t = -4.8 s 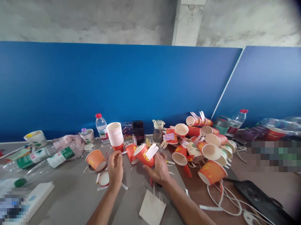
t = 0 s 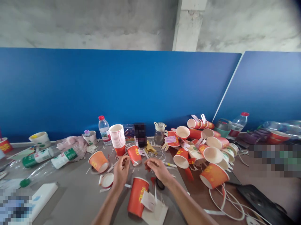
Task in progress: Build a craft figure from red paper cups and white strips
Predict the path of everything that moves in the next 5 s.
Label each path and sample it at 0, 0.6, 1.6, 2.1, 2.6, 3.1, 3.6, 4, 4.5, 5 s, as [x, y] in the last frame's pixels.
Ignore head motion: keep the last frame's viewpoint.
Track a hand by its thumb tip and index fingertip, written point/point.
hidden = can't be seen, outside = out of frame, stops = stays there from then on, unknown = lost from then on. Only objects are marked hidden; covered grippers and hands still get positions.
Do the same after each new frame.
thin white strip: [128, 159] [129, 159] [132, 162] [132, 162] [146, 151] [143, 147] [144, 146] [141, 155] [138, 165] [138, 165]
right hand: [141, 162]/[145, 168] [130, 155]/[136, 168] [131, 167]/[137, 168] [132, 166]/[137, 168] [146, 154]/[151, 159] [140, 163]/[138, 152] [139, 162]/[140, 153] [138, 162]/[142, 163] [138, 164]/[146, 169] [138, 164]/[146, 169]

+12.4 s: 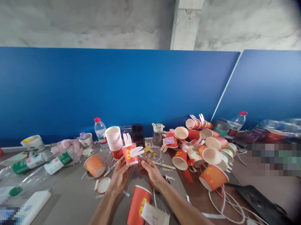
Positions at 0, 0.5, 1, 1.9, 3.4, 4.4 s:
left hand: [131, 162]/[127, 154] [134, 165]/[135, 160] [132, 165]/[131, 158] [133, 162]/[128, 156] [134, 162]/[130, 158] [133, 162]/[130, 158]
right hand: [137, 161]/[139, 162] [135, 166]/[140, 164] [136, 165]/[140, 163] [146, 147]/[140, 141] [141, 139]/[138, 131] [140, 160]/[137, 164]

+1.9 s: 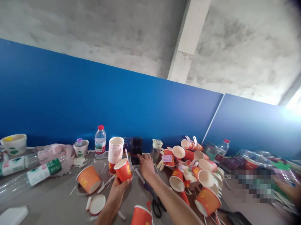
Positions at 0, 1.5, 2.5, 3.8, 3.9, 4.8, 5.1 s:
left hand: [132, 178]/[125, 171] [133, 178]/[127, 173] [132, 178]/[127, 173] [135, 181]/[129, 175] [135, 181]/[129, 176] [139, 184]/[133, 180] [139, 183]/[132, 179]
right hand: [143, 163]/[137, 155] [139, 154]/[136, 144] [138, 176]/[134, 180] [137, 182]/[133, 183] [138, 182]/[133, 183] [137, 183]/[134, 188] [137, 184]/[134, 188]

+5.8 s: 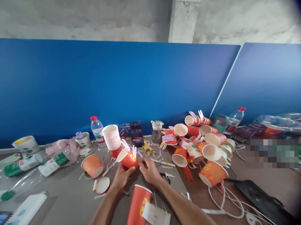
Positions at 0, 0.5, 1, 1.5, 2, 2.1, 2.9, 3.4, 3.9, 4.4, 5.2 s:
red paper cup with one white paper cutout: [139, 205] [139, 205] [139, 205] [139, 205] [139, 205] [139, 205] [140, 205] [137, 202] [135, 186] [137, 186] [132, 176]
red paper cup with two white paper cutouts: [127, 159] [125, 157] [126, 156] [131, 154] [133, 155] [133, 155] [133, 154] [134, 156] [133, 156] [136, 157] [127, 152]
left hand: [138, 165]/[133, 161] [129, 161]/[129, 158] [127, 163]/[128, 161] [128, 159]/[130, 159] [130, 157]/[130, 161] [130, 157]/[130, 161] [131, 158]/[130, 160] [133, 160]/[131, 161] [133, 163]/[137, 156] [136, 167]/[139, 160] [129, 159]/[132, 155]
right hand: [140, 164]/[141, 167] [145, 157]/[148, 161] [148, 153]/[146, 151] [151, 158]/[151, 157] [151, 198]/[143, 182] [153, 188]/[146, 180] [151, 201]/[145, 192] [142, 187]/[141, 177] [140, 174]/[141, 159] [141, 173]/[142, 162] [142, 169]/[149, 176]

